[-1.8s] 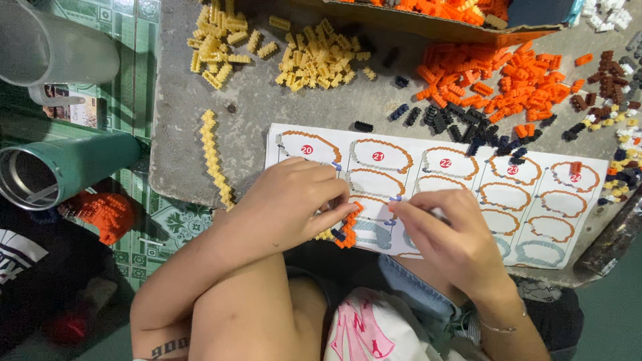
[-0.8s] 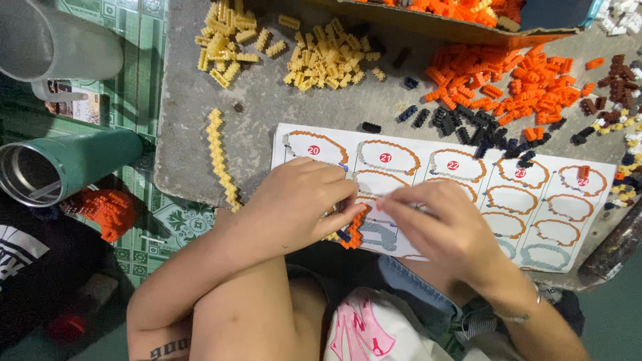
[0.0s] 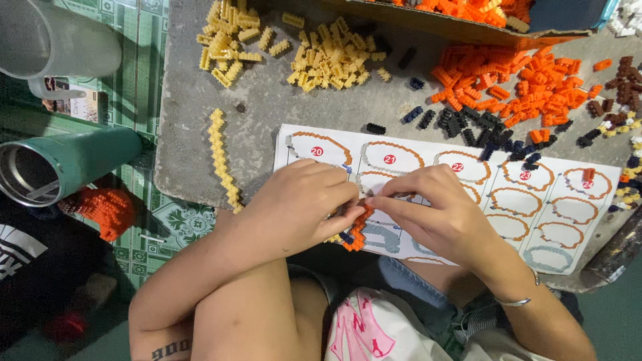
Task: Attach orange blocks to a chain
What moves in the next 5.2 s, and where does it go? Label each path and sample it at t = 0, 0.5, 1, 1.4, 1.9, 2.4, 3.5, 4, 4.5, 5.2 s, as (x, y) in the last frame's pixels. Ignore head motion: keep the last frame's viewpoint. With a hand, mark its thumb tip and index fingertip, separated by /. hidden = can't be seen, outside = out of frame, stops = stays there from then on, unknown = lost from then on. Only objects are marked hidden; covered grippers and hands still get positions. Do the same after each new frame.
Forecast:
yellow and orange block chain: (348, 242) (348, 241) (349, 242) (350, 241) (354, 241) (351, 238) (360, 239) stops
small orange block: hidden hidden (526, 113) (467, 149) (393, 195) hidden (389, 194) stops
left hand: (361, 210)/(345, 206) (356, 208)/(343, 205) (360, 206)/(343, 208) (363, 209)/(344, 208) (381, 197)/(387, 191) (371, 187)/(372, 192) (381, 202)/(385, 195) (382, 205)/(385, 194) (377, 202)/(382, 197) (375, 202)/(383, 196)
right hand: (386, 207)/(370, 201) (378, 214)/(370, 203) (535, 107)/(544, 108) (500, 151)/(509, 155) (400, 232)/(406, 219) (342, 244)/(357, 232) (366, 238)/(370, 230) stops

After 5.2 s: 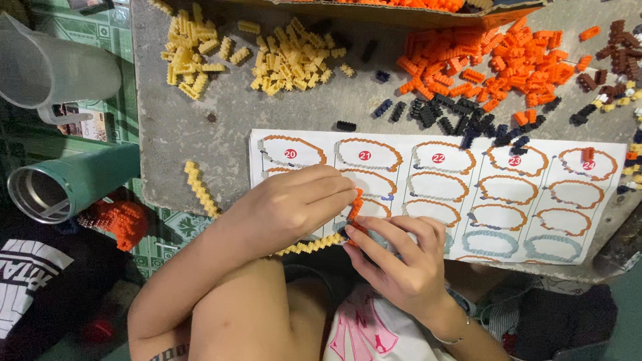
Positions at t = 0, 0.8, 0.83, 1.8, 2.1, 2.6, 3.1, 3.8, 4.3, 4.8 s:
yellow and orange block chain: (336, 239) (334, 238) (334, 238) (343, 236) (344, 237) (343, 237) (341, 236) (343, 251) (344, 248) (343, 239)
left hand: (344, 201)/(353, 195) (350, 199)/(342, 207) (349, 197)/(341, 207) (343, 207)/(347, 201) (345, 214)/(350, 209) (348, 210)/(346, 211) (344, 220)/(345, 211) (349, 217)/(359, 205) (349, 214)/(359, 204) (339, 205)/(357, 191)
right hand: (349, 239)/(348, 230) (348, 239)/(349, 231) (348, 239)/(349, 230) (418, 188)/(407, 178) (415, 190)/(399, 184) (412, 186)/(394, 173) (422, 188)/(401, 172) (422, 190)/(399, 177) (420, 190)/(398, 172) (421, 187)/(401, 169)

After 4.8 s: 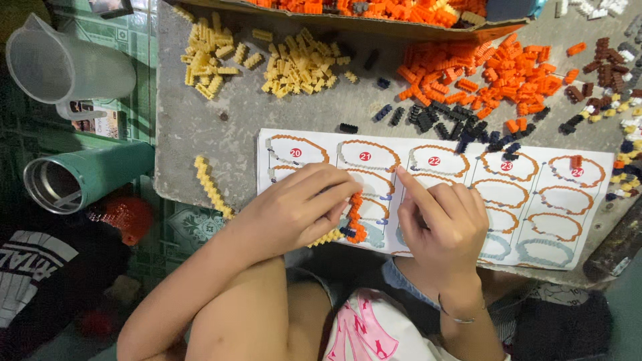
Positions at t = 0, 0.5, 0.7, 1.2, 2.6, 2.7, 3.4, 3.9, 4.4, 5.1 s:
yellow and orange block chain: (343, 233) (343, 236) (342, 237) (348, 236) (363, 240) (363, 240) (348, 233) stops
small orange block: hidden hidden hidden (538, 74) (386, 213) (383, 210) (361, 190) stops
left hand: (341, 200)/(357, 188) (347, 197)/(347, 192) (351, 196)/(349, 193) (341, 207)/(358, 189) (385, 217)/(373, 203) (396, 212)/(381, 204) (348, 186)/(356, 176) (352, 186)/(355, 181) (352, 184)/(354, 184) (353, 183)/(346, 187)
right hand: (419, 188)/(400, 170) (401, 187)/(401, 190) (396, 213)/(405, 196) (522, 99)/(542, 73) (395, 219)/(396, 217) (402, 223)/(408, 217) (363, 214)/(378, 192) (363, 208)/(371, 191) stops

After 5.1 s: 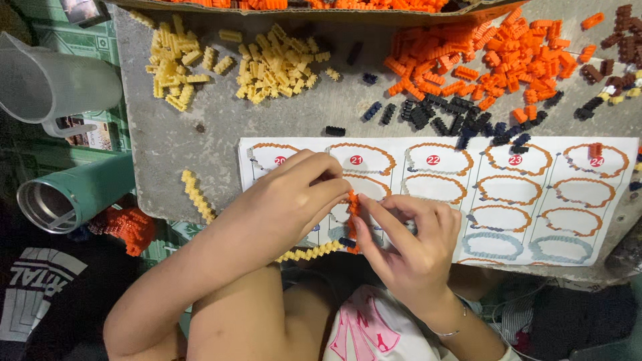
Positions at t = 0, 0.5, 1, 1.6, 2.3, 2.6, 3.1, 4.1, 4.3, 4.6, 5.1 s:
yellow and orange block chain: (341, 244) (341, 244) (341, 244) (341, 244) (371, 256) (373, 257) (376, 254) stops
small orange block: (353, 199) (354, 198) (353, 198) (350, 197) (356, 194) (357, 195) (366, 203) stops
left hand: (342, 192)/(335, 197) (344, 195)/(337, 200) (343, 193)/(336, 198) (340, 193)/(326, 206) (352, 199)/(338, 208) (350, 198)/(341, 207) (358, 202)/(352, 206) (350, 208)/(351, 215) (353, 210)/(353, 216) (345, 205)/(351, 216) (361, 206)/(353, 216)
right hand: (358, 216)/(364, 199) (360, 216)/(364, 198) (359, 215)/(363, 198) (359, 215)/(363, 199) (368, 212)/(377, 198) (373, 210)/(383, 200) stops

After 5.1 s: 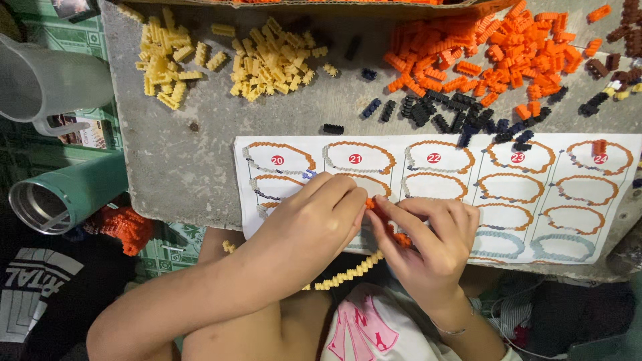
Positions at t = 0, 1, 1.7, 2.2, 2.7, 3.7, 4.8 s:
yellow and orange block chain: (377, 256) (378, 256) (368, 259) (383, 282) (330, 258) (244, 242) (311, 268)
small orange block: (369, 204) hidden (347, 264) outside (311, 278) (353, 225) (340, 221)
left hand: (360, 206)/(351, 217) (357, 211)/(355, 222) (337, 271)/(335, 263) outside/(313, 350) (311, 280)/(299, 276) (351, 235)/(333, 237) (334, 227)/(320, 232)
right hand: (373, 208)/(381, 200) (373, 210)/(381, 200) (371, 214)/(383, 209) (376, 224)/(382, 220) (355, 209)/(381, 228) (392, 222)/(387, 214) (357, 225)/(346, 215)

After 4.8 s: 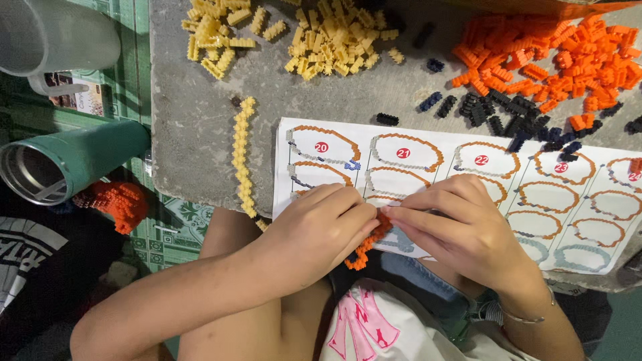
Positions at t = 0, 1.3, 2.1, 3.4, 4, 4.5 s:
yellow and orange block chain: (349, 262) (352, 262) (353, 263) (365, 251) stops
small orange block: (382, 216) hidden (384, 214) (390, 203) stops
left hand: (377, 221)/(361, 225) (362, 223)/(367, 224) (376, 220)/(367, 222) (378, 216)/(384, 195) (375, 214)/(375, 205) (381, 227)/(371, 207)
right hand: (398, 221)/(389, 210) (393, 230)/(389, 214) (389, 231)/(391, 222) (520, 242)/(509, 243) (514, 243)/(502, 245) (496, 231)/(483, 232)

